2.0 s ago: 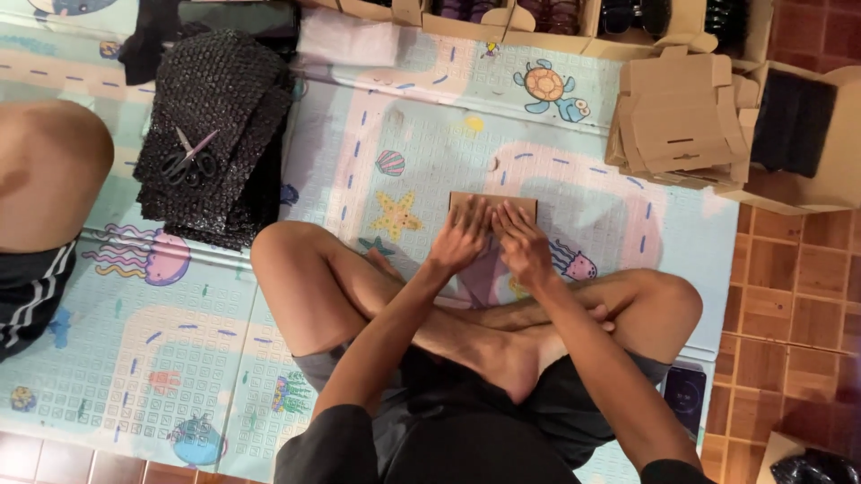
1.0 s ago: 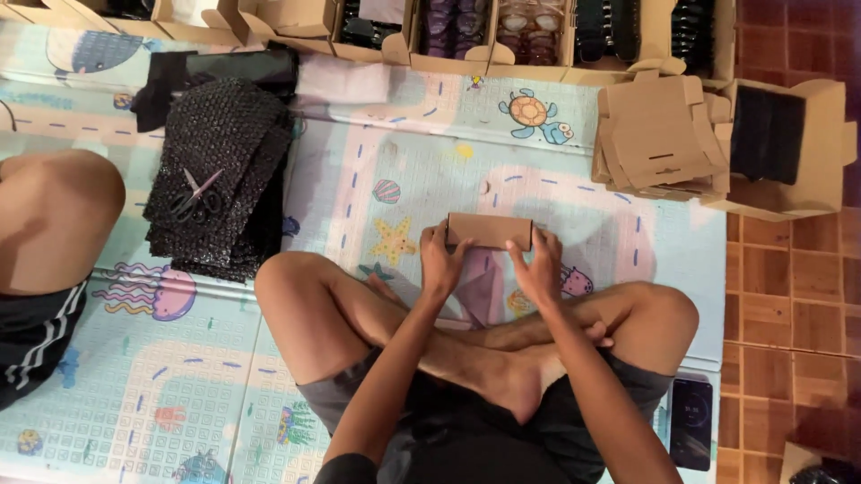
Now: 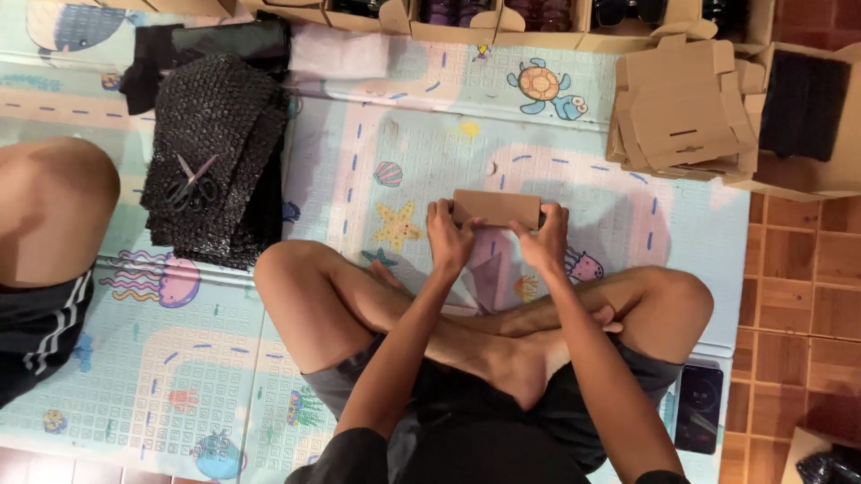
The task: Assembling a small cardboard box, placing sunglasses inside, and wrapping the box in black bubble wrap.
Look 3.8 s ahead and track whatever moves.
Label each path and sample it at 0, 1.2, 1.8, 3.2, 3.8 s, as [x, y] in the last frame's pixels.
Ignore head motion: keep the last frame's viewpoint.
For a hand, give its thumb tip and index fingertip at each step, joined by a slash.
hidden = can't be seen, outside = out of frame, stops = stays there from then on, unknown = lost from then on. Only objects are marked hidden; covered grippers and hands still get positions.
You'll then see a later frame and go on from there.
small brown cardboard box: [496, 210] [493, 215] [491, 219] [475, 221] [475, 221]
black-handled scissors: [192, 183] [192, 183] [196, 179] [147, 310] [147, 194]
black bubble wrap sheet: [219, 148] [219, 148] [219, 148] [221, 155] [311, 146]
left hand: [481, 220]/[454, 208] [299, 184]/[294, 172] [221, 184]/[192, 169] [147, 316]/[150, 311] [163, 218]/[154, 200]
right hand: [510, 226]/[540, 211] [530, 210]/[545, 207] [538, 215]/[539, 219] [217, 220]/[215, 198] [345, 200]/[338, 185]

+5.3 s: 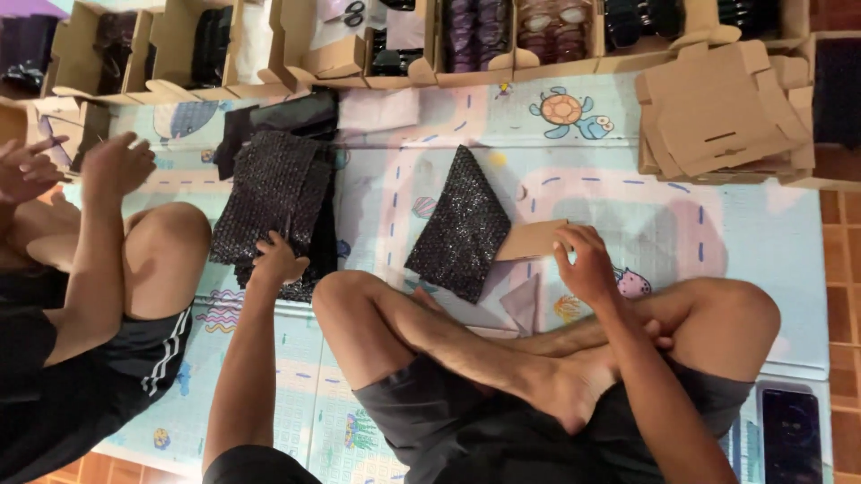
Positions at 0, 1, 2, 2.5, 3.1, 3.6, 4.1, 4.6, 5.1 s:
small brown cardboard box: [533, 241] [581, 195] [567, 188] [561, 183] [504, 217] [540, 189] [503, 216] [502, 229] [506, 232]
black bubble wrap sheet: [460, 226] [526, 222] [487, 216] [513, 257] [510, 236] [528, 238] [508, 248] [508, 252] [508, 256]
left hand: [308, 261]/[270, 236] [523, 279]/[519, 253] [503, 248]/[489, 241] [500, 276]/[499, 258] [459, 219]/[458, 211] [506, 262]/[497, 239] [496, 284]/[478, 263] [497, 276]/[480, 270] [484, 228]/[468, 226]
right hand: [555, 244]/[553, 232] [574, 223]/[609, 217] [580, 209]/[593, 215] [576, 208]/[594, 199] [530, 239]/[547, 198] [557, 218]/[585, 190] [530, 233]/[543, 198] [527, 248]/[535, 208] [540, 228]/[564, 217]

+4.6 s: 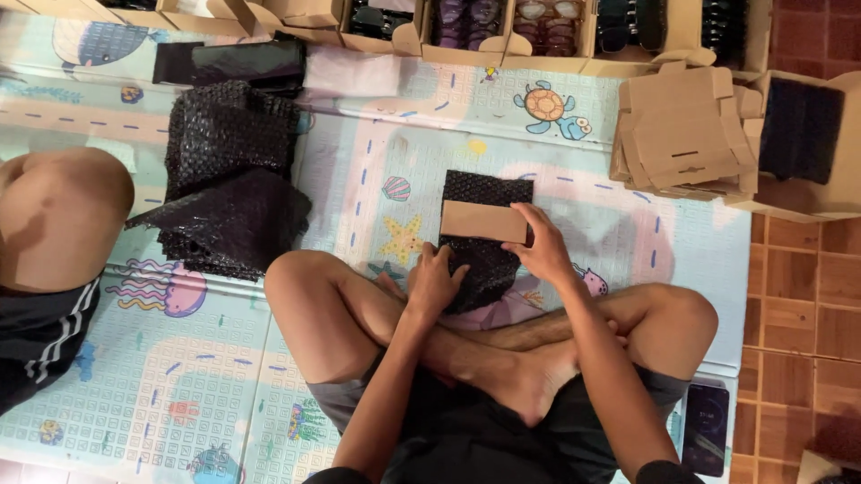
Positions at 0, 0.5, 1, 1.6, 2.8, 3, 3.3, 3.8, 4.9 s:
small brown cardboard box: [484, 222] [486, 224] [488, 223] [487, 226] [491, 232] [493, 231] [493, 232] [489, 235] [472, 205]
left hand: [468, 269]/[451, 260] [460, 217]/[441, 214] [459, 216]/[444, 212] [461, 219]/[449, 215] [464, 229]/[469, 212] [475, 242]/[470, 215] [469, 246]/[468, 216] [469, 247]/[467, 217] [451, 215]/[445, 193]
right hand: [503, 242]/[515, 202] [518, 224]/[539, 214] [510, 229]/[537, 210] [515, 230]/[531, 213] [517, 224]/[524, 214] [523, 216]/[526, 211] [526, 218]/[527, 212] [523, 232]/[514, 217] [502, 218]/[493, 196]

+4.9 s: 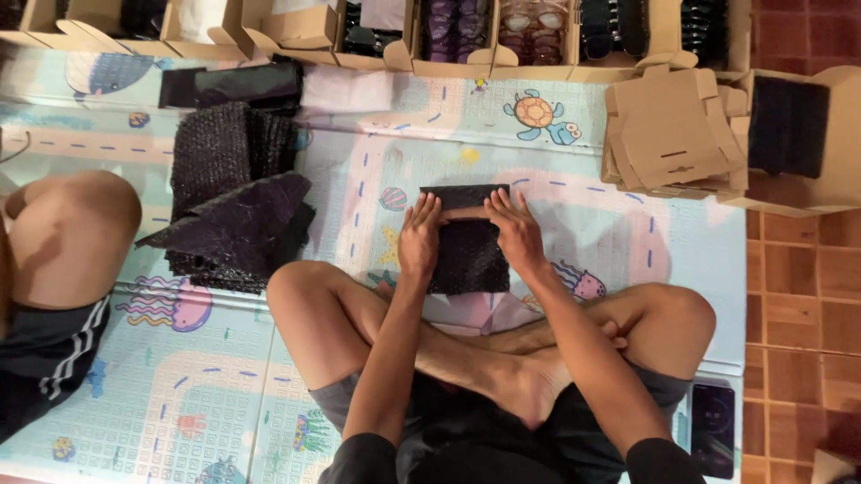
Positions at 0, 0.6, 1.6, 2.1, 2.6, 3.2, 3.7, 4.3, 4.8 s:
left hand: [446, 219]/[439, 199] [445, 218]/[461, 199] [453, 199]/[451, 198] [427, 195]/[419, 199] [428, 202]/[419, 219] [439, 209]/[419, 205] [459, 245]/[461, 228] [460, 246]/[462, 225] [452, 210]/[426, 210]
right hand: [495, 221]/[486, 200] [486, 212]/[485, 201] [494, 204]/[504, 206] [495, 201]/[509, 204] [493, 199]/[503, 203] [495, 200]/[507, 204] stops

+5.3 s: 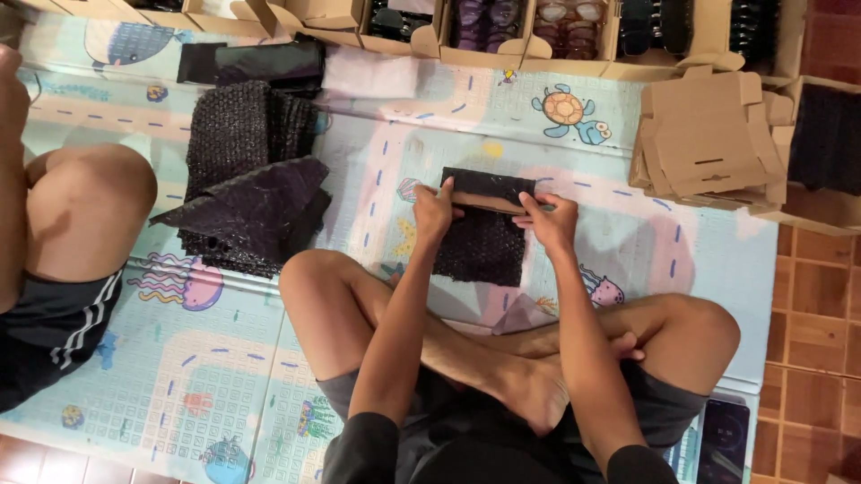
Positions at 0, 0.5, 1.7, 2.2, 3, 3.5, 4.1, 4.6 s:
small brown cardboard box: [487, 199] [488, 200] [489, 209] [490, 199] [493, 202] [492, 215] [489, 226] [488, 222]
left hand: [454, 181]/[438, 194] [451, 189]/[445, 191] [452, 214]/[450, 188] [443, 208]/[448, 187] [445, 206]/[448, 189] [451, 212]/[455, 211] [464, 211]/[450, 215] [453, 213]/[436, 198]
right hand: [522, 192]/[531, 197] [525, 192]/[533, 193] [524, 214]/[538, 209] [526, 208]/[531, 184] [534, 207]/[526, 189] [538, 217]/[526, 208] [525, 213]/[523, 219] [523, 216]/[533, 212]

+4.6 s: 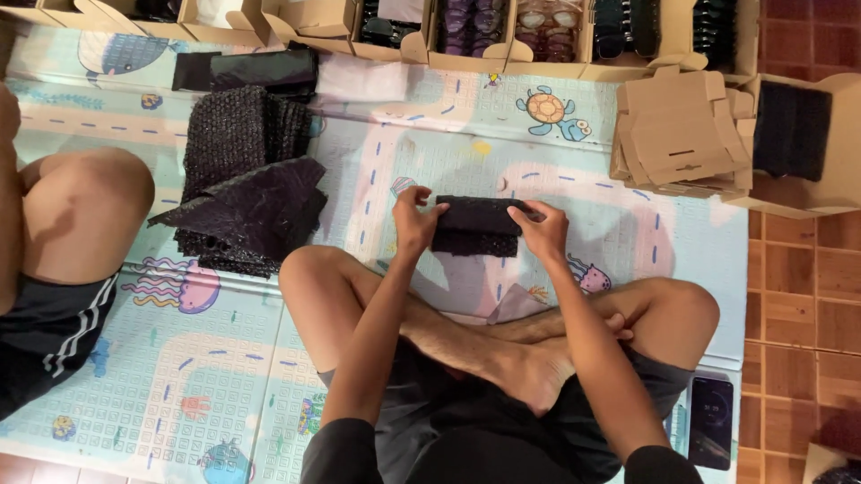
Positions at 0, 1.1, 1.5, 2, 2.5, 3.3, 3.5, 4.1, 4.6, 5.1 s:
small brown cardboard box: [479, 215] [479, 198] [479, 204] [480, 205] [479, 206] [481, 221] [483, 222] [478, 226] [477, 238] [476, 250]
black bubble wrap sheet: [478, 225] [478, 207] [478, 211] [478, 211] [478, 212] [481, 223] [483, 223] [478, 228] [477, 238] [476, 250]
left hand: [445, 208]/[429, 194] [442, 188]/[437, 182] [442, 200]/[429, 176] [443, 207]/[440, 181] [444, 209]/[449, 185] [440, 231]/[440, 211] [439, 235]/[440, 213] [446, 217]/[438, 212] [440, 244]/[437, 227] [437, 270]/[449, 225]
right hand: [512, 208]/[522, 204] [516, 188]/[520, 188] [516, 199]/[524, 196] [517, 204]/[526, 198] [514, 210]/[517, 192] [510, 236]/[513, 212] [510, 235]/[514, 211] [516, 216]/[513, 215] [507, 248]/[512, 220] [503, 276]/[498, 232]

